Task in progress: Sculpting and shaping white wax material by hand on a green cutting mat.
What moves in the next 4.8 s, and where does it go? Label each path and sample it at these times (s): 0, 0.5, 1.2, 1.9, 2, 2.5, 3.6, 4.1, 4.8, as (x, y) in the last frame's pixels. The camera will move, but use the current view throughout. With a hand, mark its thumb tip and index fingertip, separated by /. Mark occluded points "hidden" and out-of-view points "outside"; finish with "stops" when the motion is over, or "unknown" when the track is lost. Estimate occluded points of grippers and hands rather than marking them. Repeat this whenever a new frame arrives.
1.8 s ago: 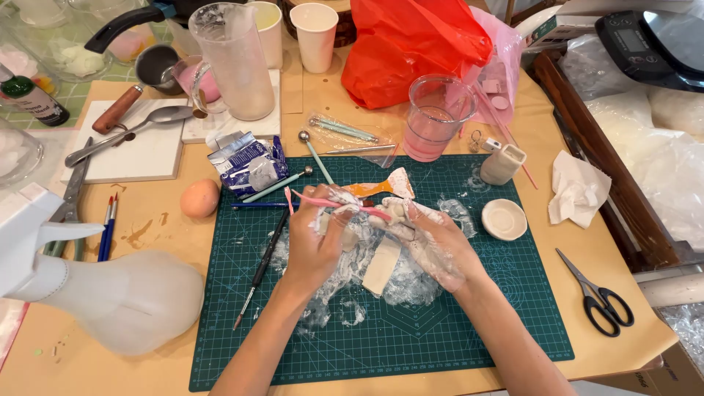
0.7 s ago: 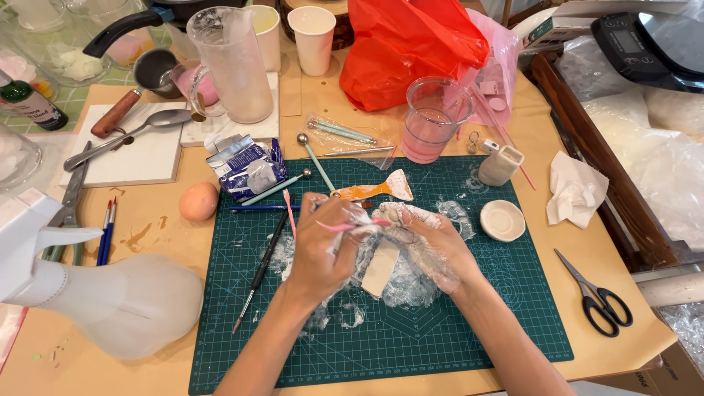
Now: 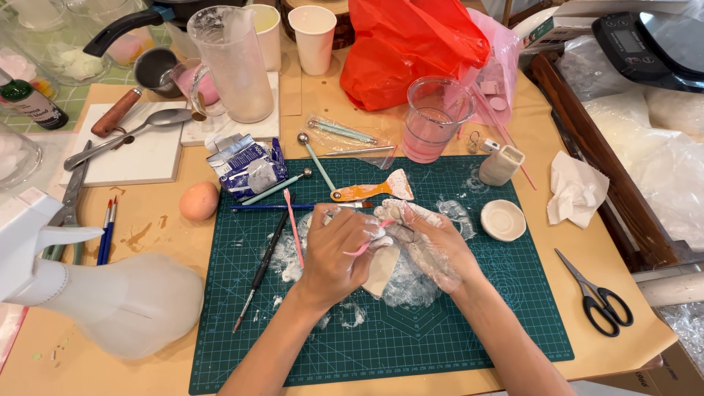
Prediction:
pink sculpting tool with curved tip: (370, 240) (359, 236) (356, 232) (347, 216) (341, 211) (340, 210) (329, 196) (324, 196) (334, 202)
left hand: (375, 240)/(376, 235) (376, 233)/(369, 232) (374, 226)/(369, 229) (358, 216)/(358, 215) (353, 209)/(351, 212) (347, 207)/(344, 209) (322, 186)/(331, 185) (319, 188)/(324, 193) (333, 196)/(336, 196)

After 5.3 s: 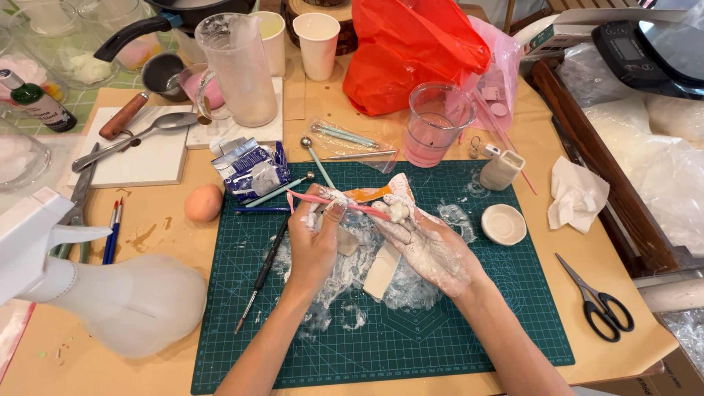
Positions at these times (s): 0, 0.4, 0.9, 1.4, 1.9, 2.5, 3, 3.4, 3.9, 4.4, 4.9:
pink sculpting tool with curved tip: (339, 204) (341, 206) (341, 208) (355, 220) (351, 218) (331, 199) (335, 199) (339, 202) stops
left hand: (343, 201)/(344, 202) (347, 205)/(347, 207) (351, 211)/(358, 214) (363, 220)/(365, 215) (358, 218)/(358, 221) (337, 196)/(340, 199) (340, 196)/(342, 201) (346, 199)/(347, 205) (347, 199)/(348, 202) (341, 198)/(343, 199) (346, 202)/(347, 207)

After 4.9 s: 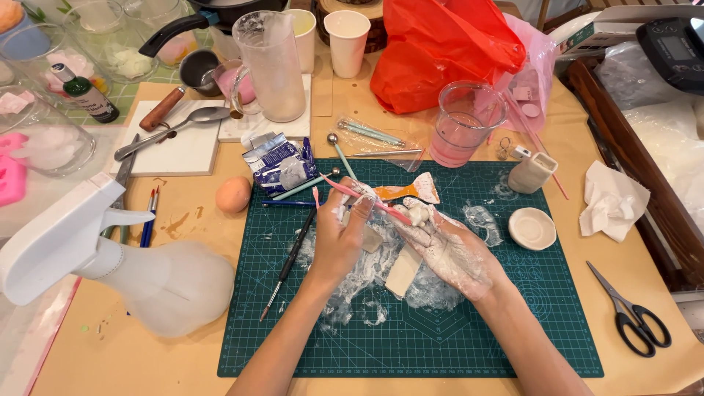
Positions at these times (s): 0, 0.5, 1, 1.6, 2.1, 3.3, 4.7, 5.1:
pink sculpting tool with curved tip: (365, 198) (364, 198) (366, 199) (364, 199) (368, 202) (367, 203) (326, 198) hidden
small white wax figure: (417, 215) (416, 214) (416, 213) (417, 214) (416, 215) (418, 210) (414, 224) (407, 230)
left hand: (371, 196)/(372, 201) (369, 195)/(369, 198) (371, 197)/(370, 196) (370, 196)/(370, 199) (377, 202)/(374, 204) (373, 200)/(374, 209) (337, 179)/(325, 196) (353, 225)/(334, 220)
right hand: (433, 212)/(406, 204) (435, 212)/(407, 204) (435, 213)/(406, 208) (434, 213)/(405, 206) (436, 211)/(414, 202) (440, 210)/(415, 203) (431, 214)/(406, 216) (445, 204)/(402, 214)

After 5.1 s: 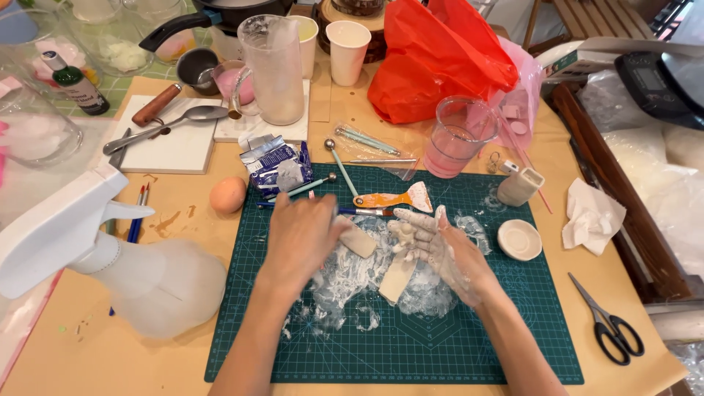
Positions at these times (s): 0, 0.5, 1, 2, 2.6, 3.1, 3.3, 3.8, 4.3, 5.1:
small white wax figure: (404, 232) (396, 226) (398, 227) (404, 222) (403, 222) (402, 224) (403, 223) (398, 225) (400, 224) (406, 213)
left hand: (351, 225)/(332, 220) (382, 228)/(376, 218) (384, 228)/(375, 214) (393, 233)/(383, 207) (388, 234)/(385, 206) (389, 235)/(386, 210) (390, 232)/(382, 207) (390, 221)/(390, 208) (392, 218)/(386, 219) (345, 180)/(339, 179)
right hand: (442, 208)/(398, 216) (418, 224)/(406, 203) (416, 226)/(409, 202) (422, 222)/(401, 221) (422, 221)/(401, 222) (420, 226)/(400, 225) (422, 219)/(399, 224) (411, 225)/(396, 221) (418, 221)/(397, 218) (425, 214)/(403, 211)

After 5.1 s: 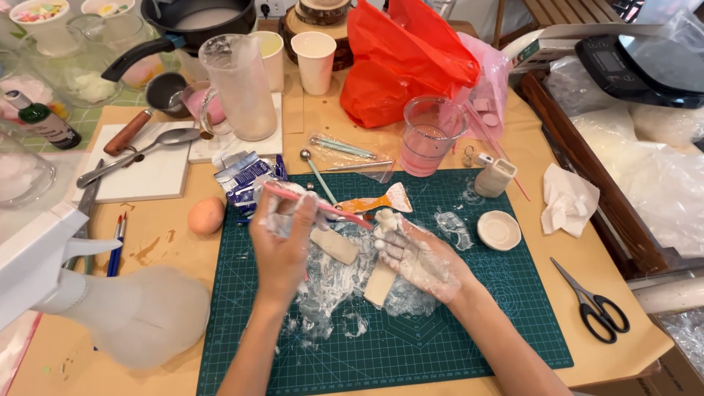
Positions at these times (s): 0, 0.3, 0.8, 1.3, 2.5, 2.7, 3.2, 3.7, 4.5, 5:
pink sculpting tool with curved tip: (319, 206) (349, 232) (357, 240) (357, 241) (363, 245) (362, 245) (354, 238) (341, 228) (335, 223) (331, 221)
left hand: (313, 198)/(308, 198) (360, 228)/(351, 229) (370, 237)/(359, 242) (371, 238)/(358, 243) (378, 241)/(363, 247) (375, 241)/(362, 244) (364, 234)/(358, 240) (346, 225)/(347, 227) (329, 219)/(329, 218) (322, 217)/(323, 213)

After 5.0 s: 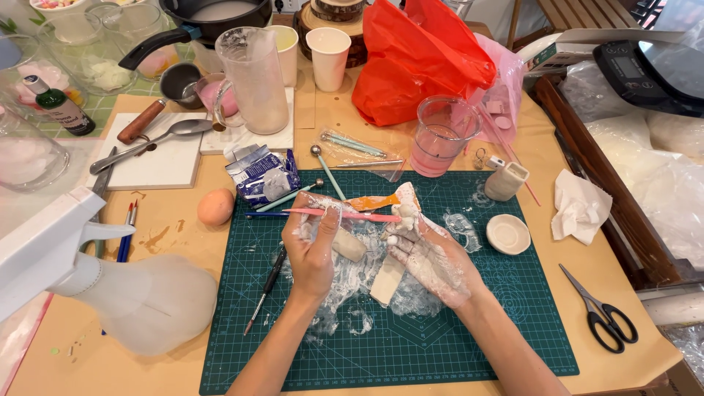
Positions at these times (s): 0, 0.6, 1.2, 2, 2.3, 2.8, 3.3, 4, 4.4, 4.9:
pink sculpting tool with curved tip: (343, 215) (340, 216) (348, 221) (344, 219) (348, 219) (348, 219) (349, 219) (317, 199) (298, 235) (275, 278)
small white wax figure: (405, 213) (405, 213) (407, 214) (409, 212) (410, 211) (403, 214) (403, 214) (411, 205) (413, 202) (425, 229)
left hand: (335, 210)/(336, 207) (332, 210)/(329, 209) (345, 217)/(344, 220) (336, 214)/(336, 219) (341, 215)/(341, 219) (342, 215)/(339, 216) (346, 215)/(344, 214) (317, 189)/(310, 195) (317, 201)/(305, 204) (353, 226)/(348, 209)
right hand: (422, 220)/(399, 213) (421, 220)/(399, 213) (422, 220)/(402, 212) (423, 220)/(406, 209) (424, 220)/(407, 210) (419, 219)/(398, 211) (421, 218)/(400, 212) (436, 215)/(411, 206) (448, 193)/(411, 196) (450, 202)/(412, 200)

